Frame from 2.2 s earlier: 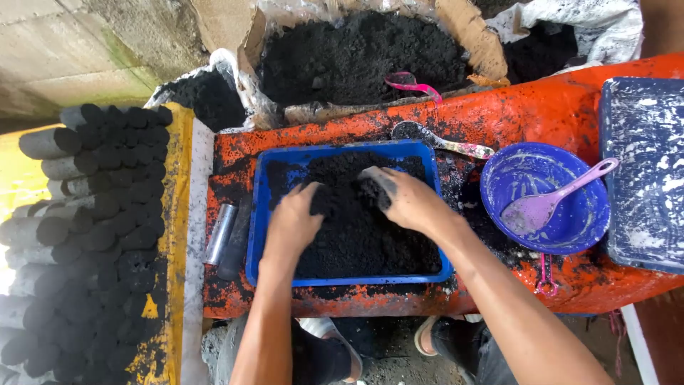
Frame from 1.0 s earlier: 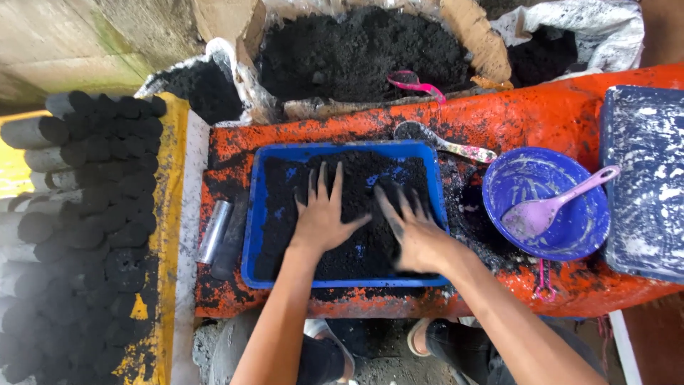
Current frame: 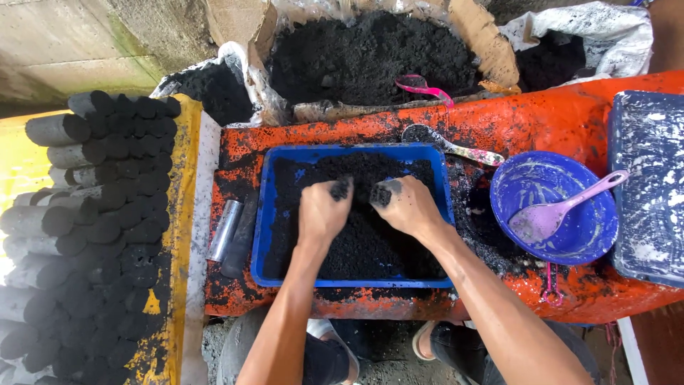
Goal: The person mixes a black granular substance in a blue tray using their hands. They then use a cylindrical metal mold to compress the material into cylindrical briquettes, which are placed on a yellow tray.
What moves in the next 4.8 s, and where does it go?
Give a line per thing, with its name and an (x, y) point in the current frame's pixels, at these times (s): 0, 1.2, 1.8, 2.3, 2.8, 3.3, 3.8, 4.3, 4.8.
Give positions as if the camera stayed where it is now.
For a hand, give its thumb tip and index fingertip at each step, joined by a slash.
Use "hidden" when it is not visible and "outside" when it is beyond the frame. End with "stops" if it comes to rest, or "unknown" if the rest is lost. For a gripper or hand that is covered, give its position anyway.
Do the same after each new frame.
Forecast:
left hand: (350, 188)/(347, 203) (388, 225)/(336, 187) (346, 200)/(343, 175) (380, 266)/(327, 203) (363, 193)/(346, 172) (345, 226)/(324, 189) (335, 170)/(323, 160) (330, 171)/(316, 157) (318, 166)/(299, 161)
right hand: (377, 193)/(390, 211) (365, 255)/(375, 185) (386, 205)/(374, 177) (400, 282)/(391, 203) (364, 204)/(358, 181) (389, 228)/(392, 191) (355, 172)/(373, 160) (378, 178)/(375, 169) (344, 184)/(344, 171)

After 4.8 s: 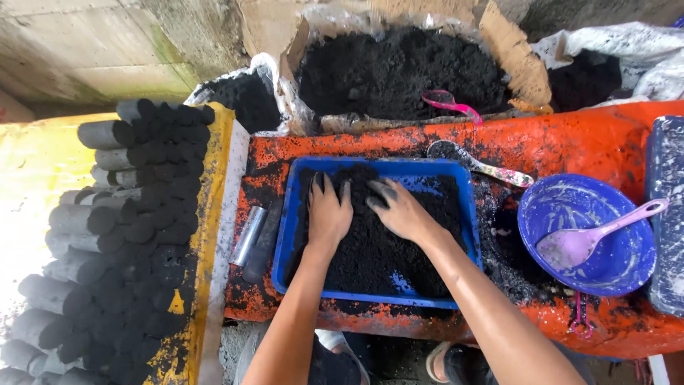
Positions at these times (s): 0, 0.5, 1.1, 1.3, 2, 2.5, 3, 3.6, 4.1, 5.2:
black granular charcoal mixture: (372, 232) (377, 237) (370, 238) (374, 238) (402, 251) (398, 244) (397, 241) (397, 240) (377, 234) (383, 234)
left hand: (345, 180)/(325, 174) (342, 190)/(316, 178) (328, 210)/(310, 206) (324, 236)/(305, 231) (322, 278)/(299, 274) (337, 271)/(321, 278) (365, 227)/(352, 218) (372, 218)/(338, 195) (370, 190)/(357, 180) (395, 208)/(380, 189)
right hand: (368, 199)/(368, 185) (375, 212)/(370, 197) (384, 220)/(378, 199) (387, 222)/(383, 205) (394, 221)/(394, 211) (389, 216)/(390, 199) (396, 214)/(391, 205) (427, 212)/(445, 182) (382, 183)/(381, 173) (383, 234)/(384, 192)

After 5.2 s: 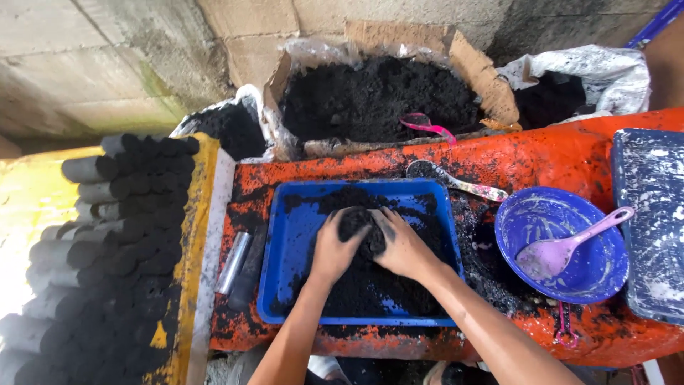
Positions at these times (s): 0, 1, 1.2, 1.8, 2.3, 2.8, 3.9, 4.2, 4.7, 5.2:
left hand: (372, 225)/(358, 208) (389, 273)/(356, 220) (344, 249)/(350, 213) (342, 259)/(347, 224) (383, 258)/(340, 222) (370, 236)/(364, 206) (363, 238)/(355, 223) (352, 252)/(354, 238) (353, 258)/(347, 232) (376, 230)/(362, 209)
right hand: (364, 251)/(363, 210) (362, 278)/(367, 217) (373, 245)/(368, 214) (379, 244)/(369, 219) (380, 298)/(386, 233) (383, 234)/(376, 213) (386, 242)/(381, 234) (393, 237)/(390, 232) (398, 294)/(400, 222) (370, 241)/(366, 214)

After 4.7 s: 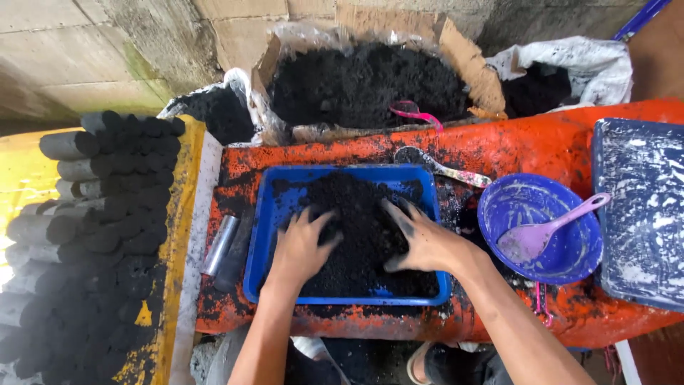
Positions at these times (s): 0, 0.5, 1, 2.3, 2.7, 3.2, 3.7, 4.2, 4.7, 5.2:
left hand: (340, 240)/(334, 215) (362, 213)/(350, 192) (340, 281)/(313, 213) (331, 243)/(335, 201) (379, 234)/(343, 195) (357, 202)/(339, 186) (372, 230)/(340, 195) (351, 204)/(340, 191) (358, 271)/(342, 198) (340, 230)/(347, 196)
right hand: (382, 275)/(387, 206) (357, 224)/(353, 198) (405, 276)/(393, 216) (385, 233)/(375, 207) (350, 266)/(356, 199) (367, 228)/(360, 195) (354, 253)/(358, 200) (372, 222)/(362, 195) (364, 280)/(367, 204) (369, 232)/(360, 198)

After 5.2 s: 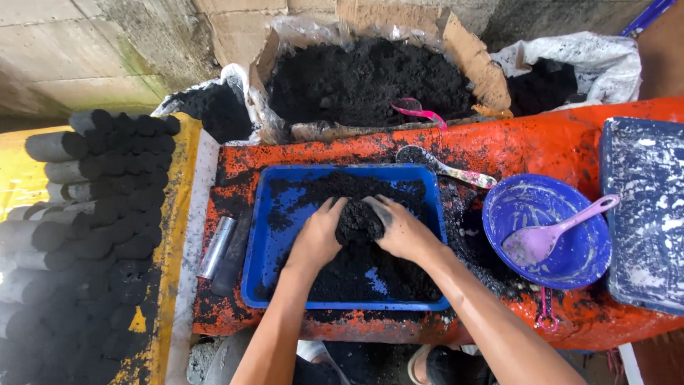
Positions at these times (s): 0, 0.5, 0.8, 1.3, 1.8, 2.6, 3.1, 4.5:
left hand: (340, 233)/(347, 197) (322, 279)/(317, 222) (322, 259)/(319, 222) (343, 242)/(346, 213) (372, 239)/(336, 197) (348, 238)/(312, 199) (359, 205)/(337, 189) (343, 225)/(333, 201)
right hand: (369, 235)/(360, 200) (406, 277)/(387, 225) (395, 253)/(382, 218) (365, 245)/(354, 201) (347, 275)/(360, 203) (380, 272)/(385, 192) (342, 223)/(347, 206) (361, 213)/(379, 229)

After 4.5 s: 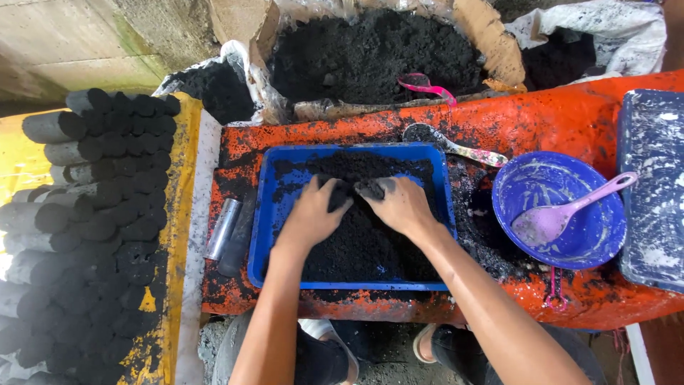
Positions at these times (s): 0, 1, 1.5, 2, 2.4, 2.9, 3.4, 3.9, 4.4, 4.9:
left hand: (349, 204)/(338, 181) (352, 200)/(345, 219) (375, 232)/(353, 166) (363, 176)/(348, 175) (356, 191)/(342, 171) (359, 201)/(347, 177) (337, 195)/(327, 161) (340, 185)/(335, 173) (335, 182)/(327, 179) (355, 221)/(321, 194)
right hand: (367, 192)/(386, 208) (379, 195)/(384, 181) (361, 248)/(367, 181) (372, 205)/(364, 171) (377, 201)/(374, 186) (387, 197)/(386, 189) (398, 232)/(389, 186) (377, 218)/(363, 186) (383, 202)/(374, 168) (384, 258)/(396, 185)

